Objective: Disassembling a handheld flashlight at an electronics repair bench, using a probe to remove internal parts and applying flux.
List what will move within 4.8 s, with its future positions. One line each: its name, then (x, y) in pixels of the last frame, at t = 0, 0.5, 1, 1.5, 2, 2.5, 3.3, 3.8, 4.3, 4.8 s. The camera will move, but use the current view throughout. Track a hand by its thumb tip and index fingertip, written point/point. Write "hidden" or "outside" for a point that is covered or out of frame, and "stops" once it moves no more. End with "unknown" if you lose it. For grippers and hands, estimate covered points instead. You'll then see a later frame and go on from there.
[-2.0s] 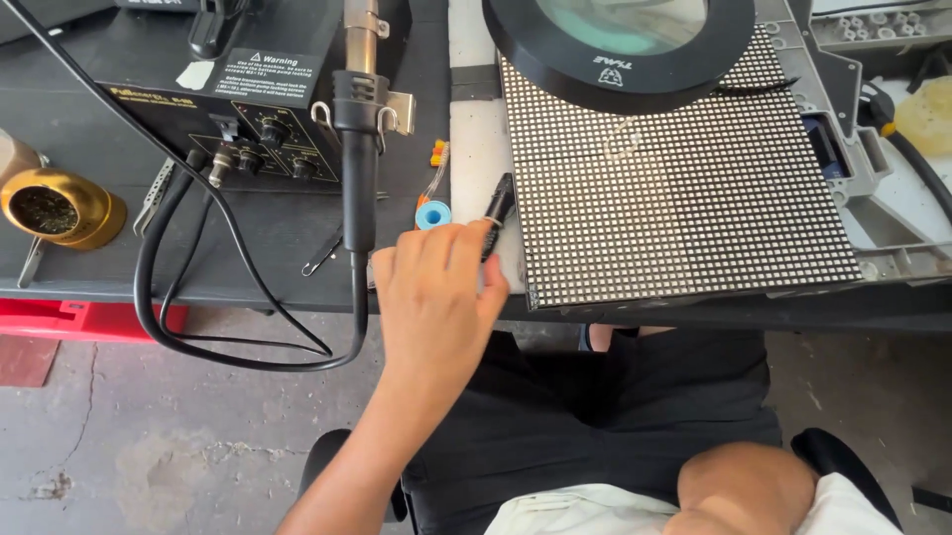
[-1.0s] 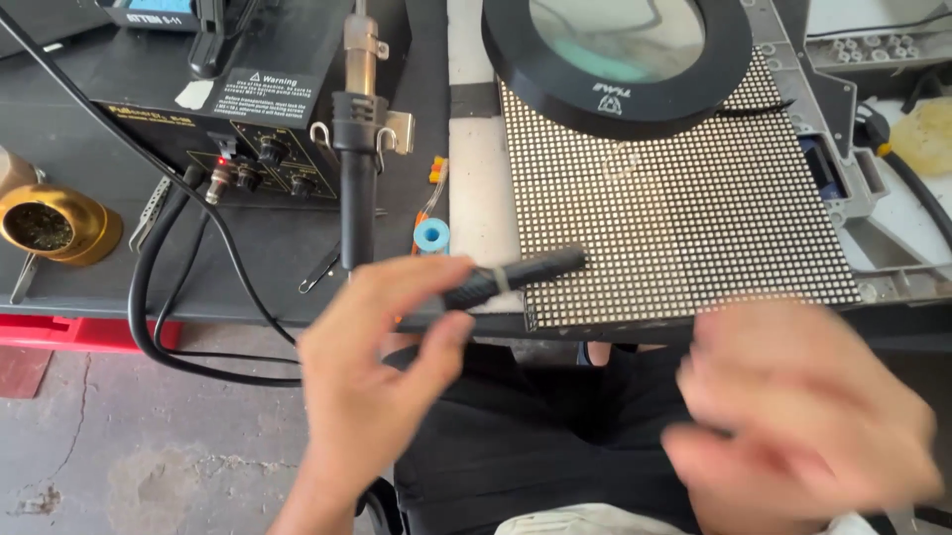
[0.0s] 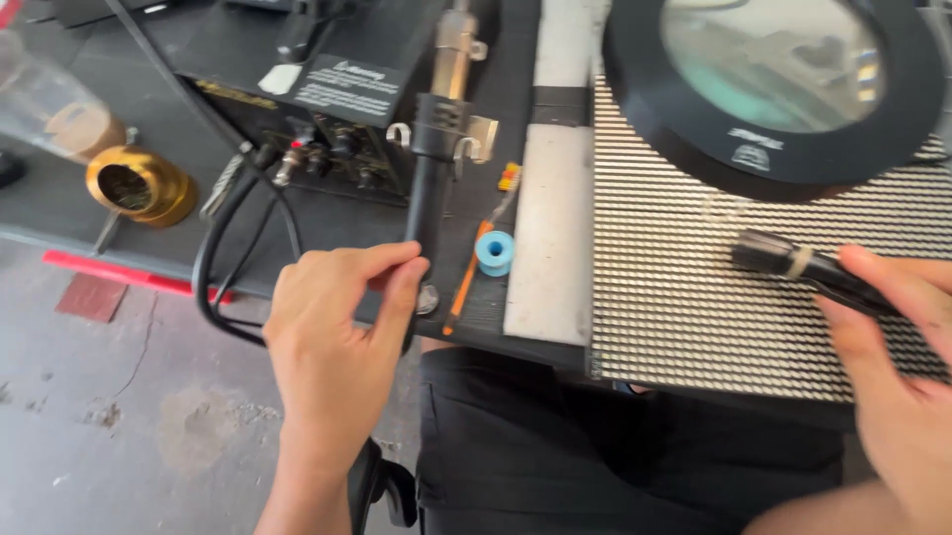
black tweezers: (387, 257) (387, 257) (387, 257) (387, 257) (387, 257) (387, 257) (387, 257) (388, 248) (306, 247) (528, 431)
left hand: (409, 261)/(414, 258) (341, 289)/(364, 265) (381, 277)/(384, 276) (390, 280)/(384, 281) (326, 273)/(329, 268) (505, 413)/(477, 400) outside (385, 259)/(374, 236) (318, 272)/(316, 240) (540, 457)/(614, 462)

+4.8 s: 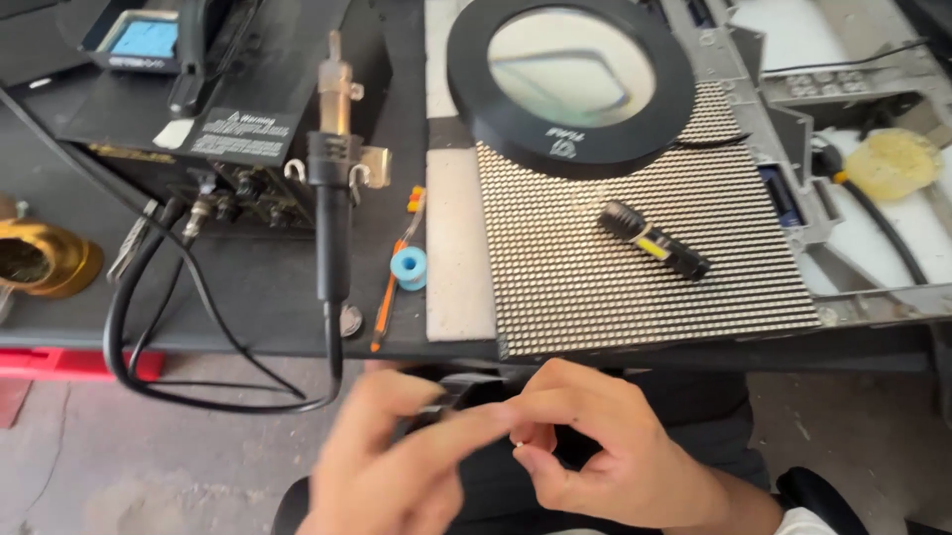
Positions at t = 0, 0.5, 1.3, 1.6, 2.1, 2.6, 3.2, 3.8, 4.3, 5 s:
black tweezers: (436, 407) (452, 423) (114, 526) outside (331, 483) (375, 452) (428, 436) (430, 460) (438, 423) (429, 451)
tiny white LED chip: (519, 444) (495, 449) (456, 457) (442, 447) (481, 426) (512, 404) (516, 399) stops
left hand: (445, 425)/(500, 410) (482, 451)/(496, 433) outside (80, 473)/outside (405, 503)/(370, 414) (425, 455)/(429, 408) (463, 438)/(470, 404) (464, 446)/(480, 422) (457, 430)/(488, 428) (467, 432)/(483, 425)
right hand: (520, 441)/(495, 422) (488, 454)/(492, 458) (458, 455)/(437, 444) (445, 449)/(431, 427) (481, 428)/(484, 402) (512, 407)/(537, 366) (517, 402)/(548, 356) (518, 406)/(553, 361) stops

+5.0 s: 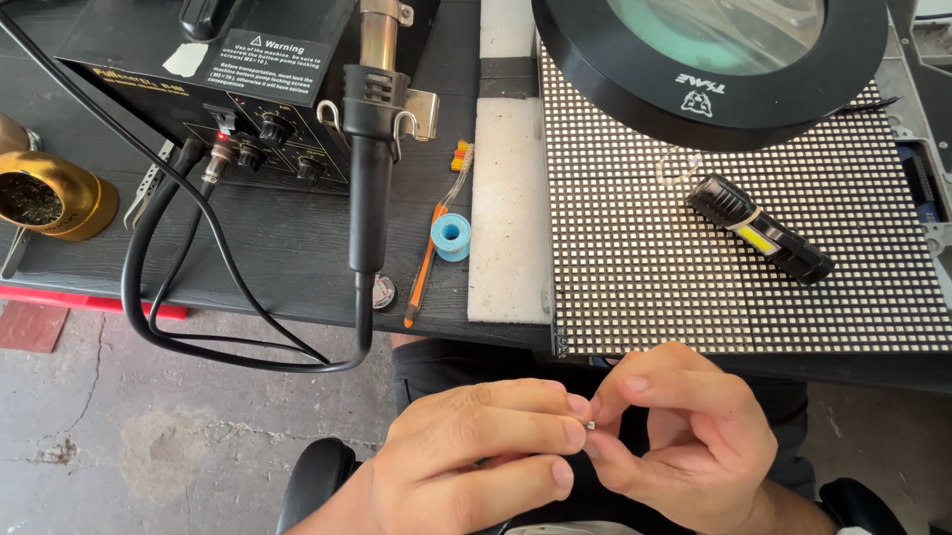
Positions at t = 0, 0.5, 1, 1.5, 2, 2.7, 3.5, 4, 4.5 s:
small black flashlight: (760, 229) (760, 229) (760, 229) (760, 229) (760, 229) (760, 229) (747, 255) (533, 439) (510, 439)
black tweezers: (495, 501) (486, 528) hidden hidden hidden (470, 479) (396, 460) (382, 427) (369, 390)
tiny white LED chip: (591, 425) (590, 424) (600, 431) (601, 431) (596, 431) (573, 394) (538, 393) (480, 423) (481, 403)
left hand: (542, 476)/(564, 470) (538, 471)/(562, 472) (521, 475)/(571, 483) (521, 480)/(575, 488) (543, 482)/(565, 484) (527, 453)/(540, 439) (492, 424)/(491, 424) (411, 421)/(408, 417) (420, 393)/(422, 387)
right hand: (585, 428)/(635, 386) (584, 429)/(633, 389) (598, 430)/(645, 402) (600, 431)/(650, 403) (595, 435)/(641, 400) (849, 303)/(899, 293) (773, 280)/(783, 276) (533, 490)/(548, 472) (483, 456)/(498, 429)

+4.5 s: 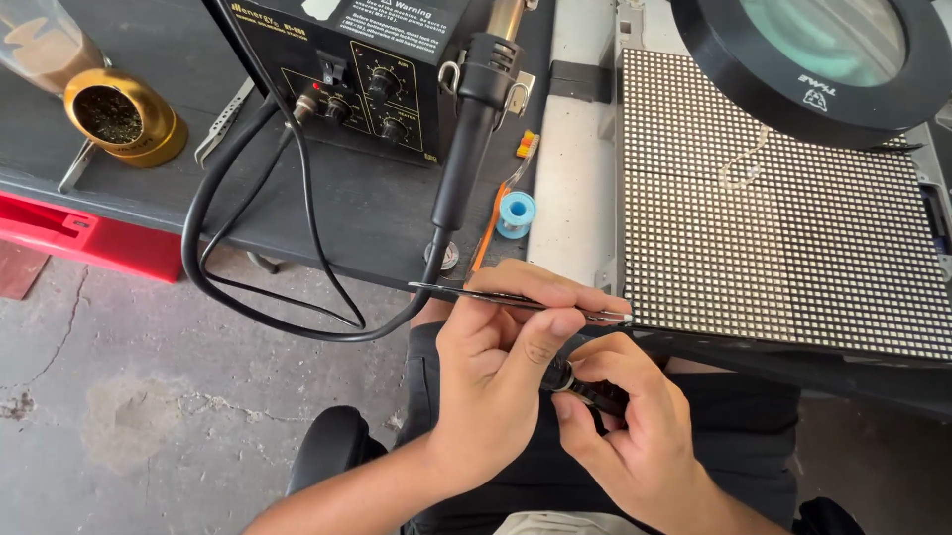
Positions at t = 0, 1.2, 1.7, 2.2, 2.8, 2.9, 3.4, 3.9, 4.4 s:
black tweezers: (518, 302) (521, 301) (525, 304) (526, 304) (531, 302) stops
right hand: (563, 399)/(582, 375) (557, 391)/(573, 343) (551, 389)/(563, 342) (555, 388)/(562, 349) (552, 381)/(561, 349) (548, 381)/(560, 352) (557, 384)/(563, 352) (547, 383)/(570, 341) (555, 384)/(570, 349)

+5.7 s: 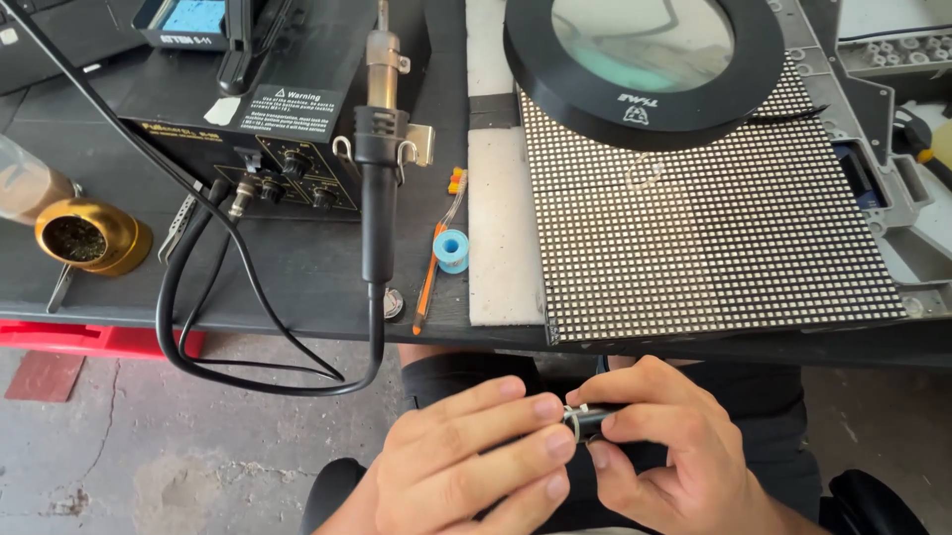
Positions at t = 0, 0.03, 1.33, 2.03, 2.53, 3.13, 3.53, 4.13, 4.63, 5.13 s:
small black flashlight: (592, 422) (594, 423) (624, 434) (618, 455) stops
black tweezers: (503, 444) (505, 447) (534, 437) (544, 435) (544, 432) (544, 437) stops
tiny white LED chip: (583, 407) (585, 408) (611, 417) (624, 421) (620, 426) stops
left hand: (556, 475)/(561, 474) (560, 477)/(563, 472) (581, 480)/(583, 473) (587, 475)/(590, 466) stops
right hand: (590, 447)/(612, 428) (591, 449)/(614, 432) (617, 446)/(628, 416) (619, 422)/(621, 409) (616, 424)/(619, 411) (609, 427)/(611, 409) stops

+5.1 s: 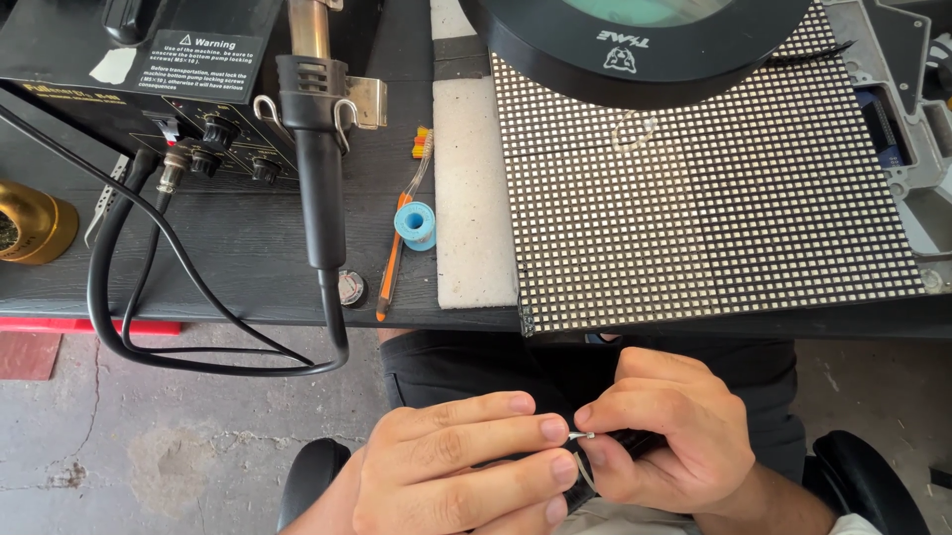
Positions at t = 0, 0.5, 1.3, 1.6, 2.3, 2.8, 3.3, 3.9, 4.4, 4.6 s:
small black flashlight: (588, 467) (598, 452) (538, 429) (529, 428) (517, 422) (531, 420) (558, 432) (572, 434) (547, 425) (539, 428)
black tweezers: (503, 459) (557, 424) (405, 453) (403, 438) (416, 459) (544, 464) (577, 472) (579, 457) (452, 514) (446, 501)
tiny white LED chip: (591, 435) (573, 424) (526, 424) (514, 433) (506, 444) (566, 457) (598, 465) (600, 452) (559, 449) (538, 450)
left hand: (559, 497)/(562, 491) (540, 488)/(542, 482) (483, 459)/(475, 436) (482, 450)/(472, 431) (483, 470)/(479, 449) (539, 531)/(541, 501) (558, 526)/(570, 517) (571, 518)/(574, 503) (532, 496)/(516, 469) (527, 486)/(506, 463)
right hand: (583, 436)/(586, 415) (577, 456)/(584, 400) (558, 450)/(568, 404) (558, 438)/(549, 410) (547, 427)/(564, 442) (561, 431)/(590, 449) (592, 450)/(615, 462) (612, 449)/(626, 459) (580, 441)/(600, 448) (570, 437)/(587, 447)

